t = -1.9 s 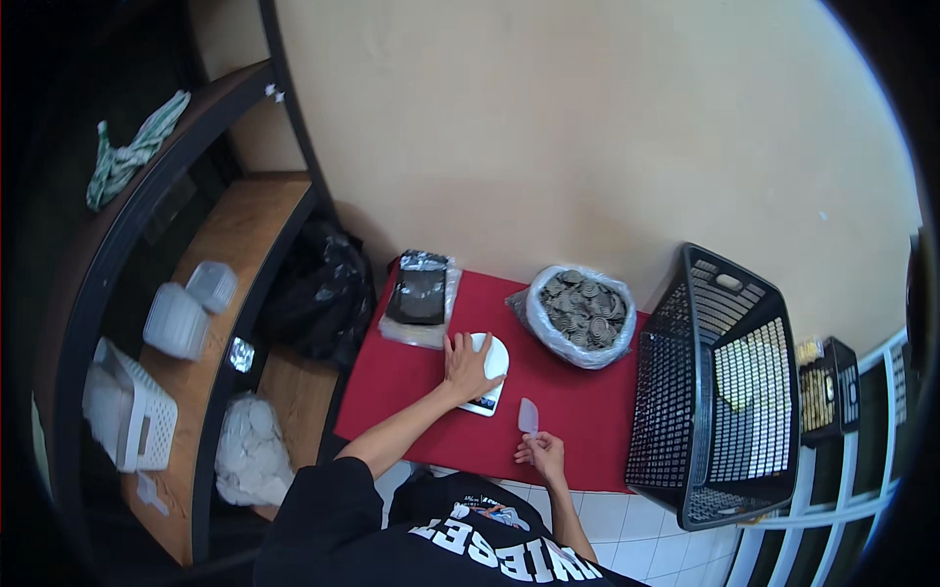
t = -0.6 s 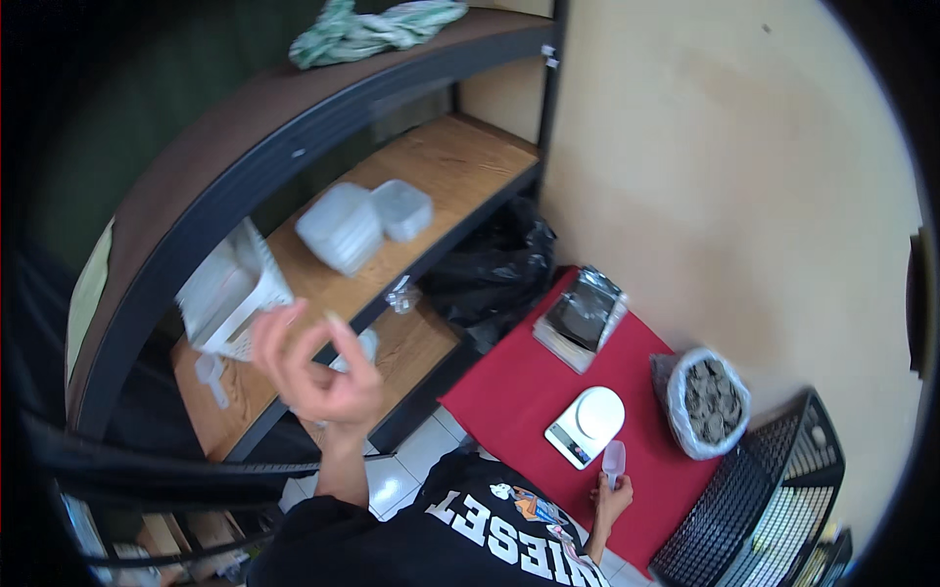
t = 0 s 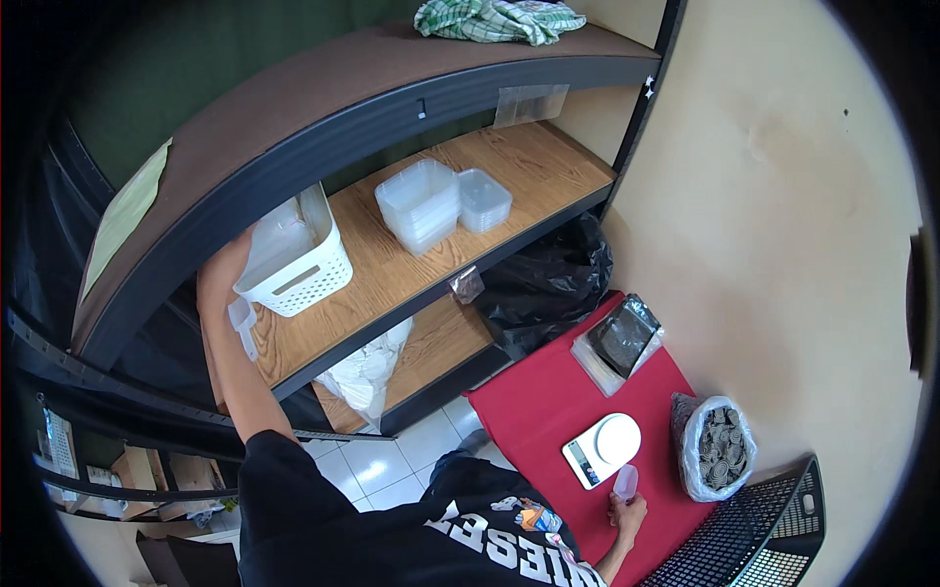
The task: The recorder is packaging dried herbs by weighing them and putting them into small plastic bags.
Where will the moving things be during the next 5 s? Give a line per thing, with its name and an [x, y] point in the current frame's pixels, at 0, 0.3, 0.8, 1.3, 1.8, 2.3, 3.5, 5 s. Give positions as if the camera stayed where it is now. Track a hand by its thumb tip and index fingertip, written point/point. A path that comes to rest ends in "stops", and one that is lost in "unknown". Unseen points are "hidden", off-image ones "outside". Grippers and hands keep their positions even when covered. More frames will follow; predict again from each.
stack of clear plastic bags: [276, 244] [279, 234] [282, 235] [285, 259] [372, 335] [558, 443] [563, 461] [566, 407]
left hand: [251, 219]/[246, 206] [279, 242]/[251, 232] [271, 237]/[254, 235] [282, 283]/[287, 300] [391, 375]/[372, 400] [562, 426]/[570, 418] [550, 476]/[565, 447] [566, 414]/[570, 396]
right hand: [615, 493]/[619, 496] [617, 495]/[623, 497] [615, 496]/[623, 498] [628, 438]/[648, 416] [419, 347]/[385, 294] [561, 434]/[550, 432] [586, 463]/[592, 460] [623, 346]/[624, 340]

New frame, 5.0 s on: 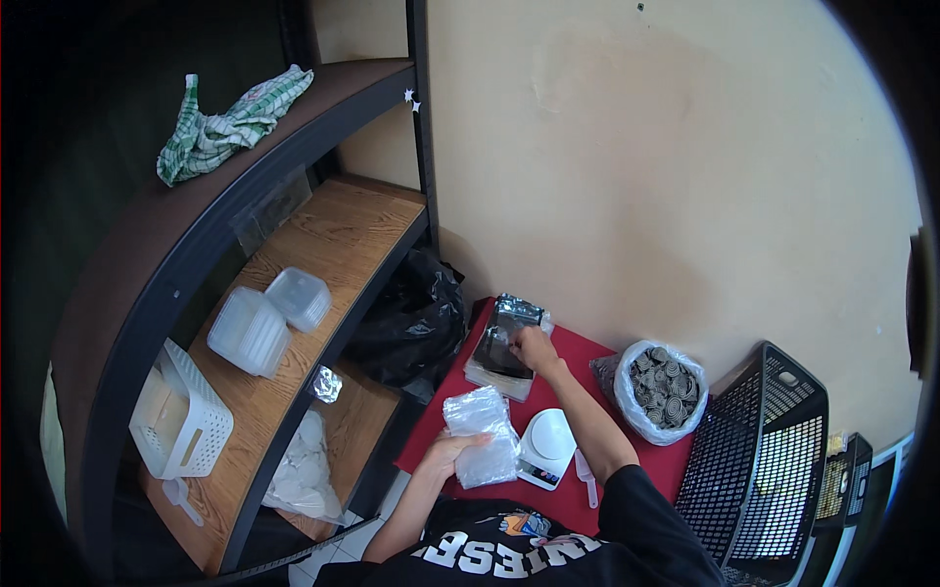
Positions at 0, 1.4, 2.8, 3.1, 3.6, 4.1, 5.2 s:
stack of clear plastic bags: [482, 436] [531, 404] [546, 394] [542, 396] [537, 380] [556, 361] [572, 373]
left hand: [488, 439]/[486, 419] [531, 390]/[528, 392] [549, 379]/[543, 383] [552, 389]/[544, 385] [546, 372]/[534, 371] [574, 356]/[561, 349] [576, 346]/[576, 342]
right hand: [515, 346]/[513, 339] [539, 418]/[541, 410] [557, 405]/[559, 395] [554, 407]/[557, 400] [557, 403]/[560, 400] [616, 327]/[618, 328] [579, 399]/[582, 399]

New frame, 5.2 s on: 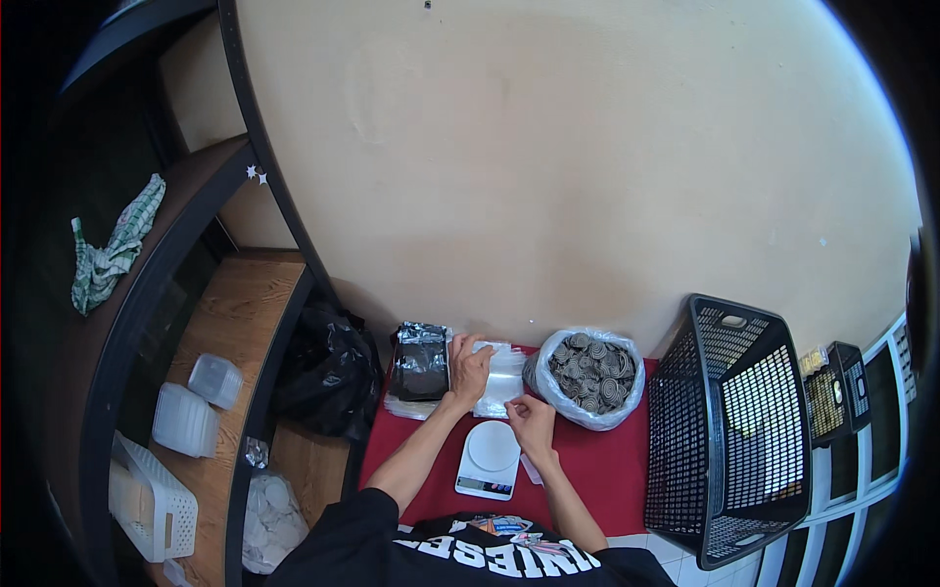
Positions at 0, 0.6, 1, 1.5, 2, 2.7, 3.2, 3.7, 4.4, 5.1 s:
single small clear plastic bag: hidden [494, 491] [495, 501] [480, 501] [471, 483] [454, 462] [454, 463] [478, 469] [473, 472] [466, 466]
left hand: [492, 353]/[491, 349] [495, 490]/[492, 491] [501, 500]/[491, 503] [477, 513]/[466, 503] [497, 491]/[488, 457] [483, 468]/[479, 437] [492, 479]/[488, 448] [487, 480]/[486, 449] [488, 480]/[482, 456] [480, 450]/[477, 438]
right hand: [509, 403]/[514, 403] [486, 509]/[497, 481] [495, 513]/[493, 493] [494, 498]/[494, 493] [502, 477]/[504, 474] [486, 466]/[482, 465] [479, 475]/[477, 467] [469, 486]/[472, 473] [513, 466]/[516, 456] [534, 478]/[554, 473]

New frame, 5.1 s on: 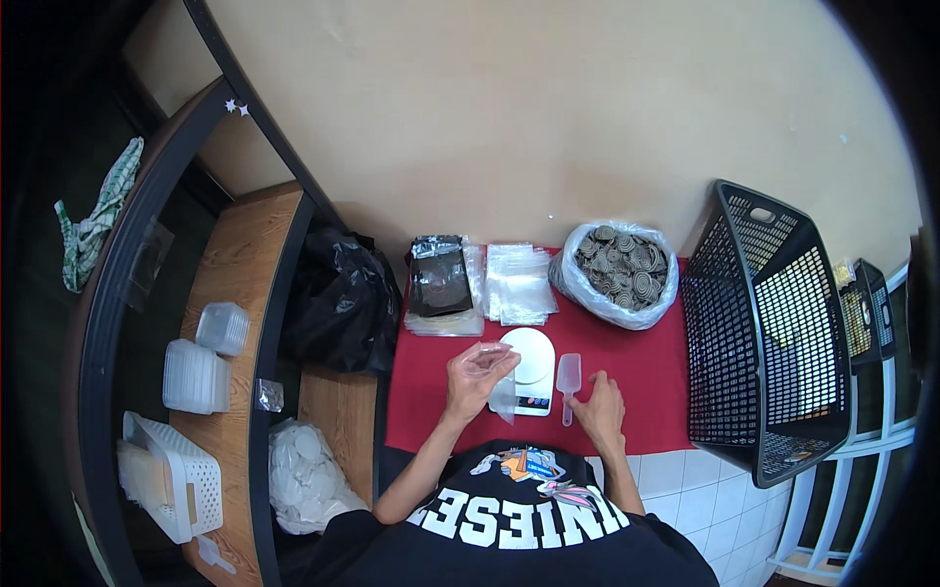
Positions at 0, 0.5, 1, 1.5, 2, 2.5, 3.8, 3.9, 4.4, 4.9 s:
translucent plastic scoop: [568, 380] [573, 362] [668, 298] [658, 295] [656, 295] [654, 303] [609, 314] [582, 330] [558, 371] [562, 381]
single small clear plastic bag: [498, 382] [480, 385] [473, 392] [478, 387] [481, 382] [484, 377] [506, 357] [510, 357] [532, 381] [544, 391]
left hand: [512, 361]/[507, 348] [501, 373]/[488, 356] [491, 375]/[480, 359] [496, 372]/[484, 355] [499, 369]/[488, 351] [506, 368]/[496, 347] [527, 374]/[500, 338] [530, 374]/[506, 335] [544, 396]/[532, 359] [558, 400]/[545, 363]
right hand: [572, 391]/[593, 384] [572, 393]/[577, 392] [688, 310]/[685, 308] [684, 297]/[679, 304] [686, 292]/[684, 301] [672, 300]/[668, 310] [650, 321]/[639, 326] [630, 331]/[617, 336] [597, 356]/[588, 365] [589, 366]/[590, 367]

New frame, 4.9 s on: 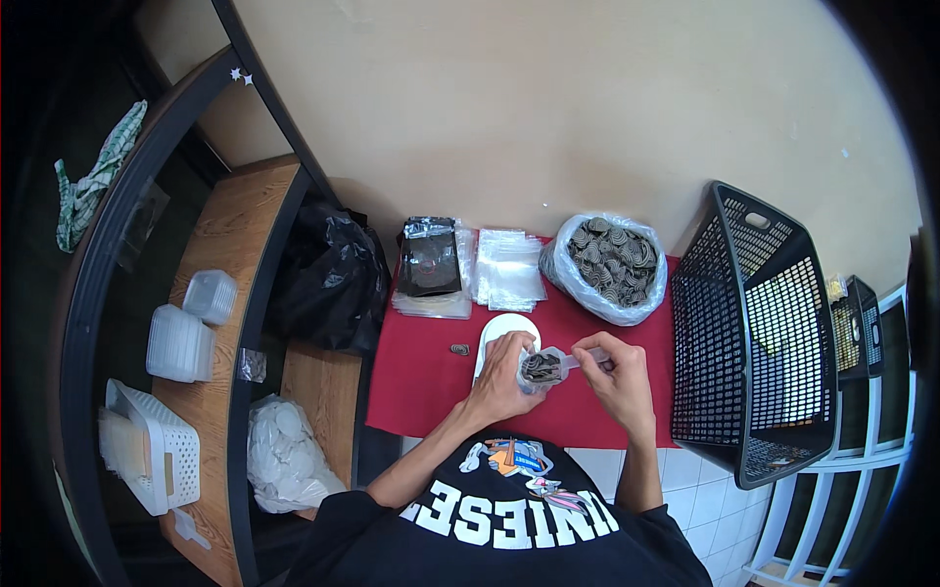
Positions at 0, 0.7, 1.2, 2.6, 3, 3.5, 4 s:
translucent plastic scoop: [548, 367] [541, 377] [535, 380] [618, 264] stops
single small clear plastic bag: [529, 377] [526, 386] [520, 398] [438, 373] [441, 367] [463, 366] [447, 365]
small dark dried piece: [460, 349] [460, 349] [460, 349] [494, 330] [505, 332] [477, 344] hidden
left hand: [542, 388]/[531, 349] [539, 403]/[528, 363] [532, 412]/[545, 364] [469, 378]/[417, 335] [465, 367]/[441, 350] [482, 372]/[459, 348] [429, 360]/[453, 325]
right hand: [576, 354]/[577, 354] [556, 363]/[562, 357] [570, 387]/[569, 373] [498, 339]/[499, 325] [516, 342]/[522, 319] [479, 354]/[483, 340] [561, 317]/[563, 308]

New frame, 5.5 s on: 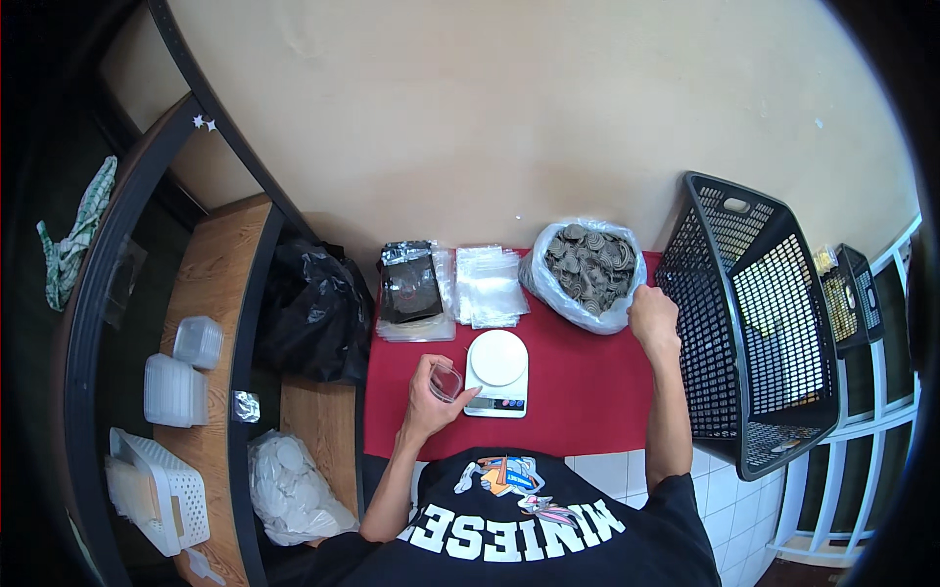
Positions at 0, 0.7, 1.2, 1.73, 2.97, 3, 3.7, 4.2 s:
translucent plastic scoop: [620, 298] [610, 299] [611, 279] [606, 274] [604, 271] [603, 270] [609, 286] [609, 285]
single small clear plastic bag: [445, 383] [449, 384] [452, 376] [453, 381] [469, 384] [470, 383] [477, 382] [478, 371]
left hand: [476, 390]/[448, 366] [481, 392]/[456, 370] [483, 385]/[458, 362] [484, 390]/[462, 366] [495, 395]/[475, 367] [495, 395]/[475, 367] [501, 395]/[480, 368] [509, 386]/[480, 358]
right hand: [631, 307]/[643, 306] [624, 299]/[631, 305] [610, 287]/[617, 285] [606, 285]/[612, 287] [603, 281]/[611, 278] [604, 282]/[612, 279] [615, 293]/[624, 288] [617, 296]/[626, 290]

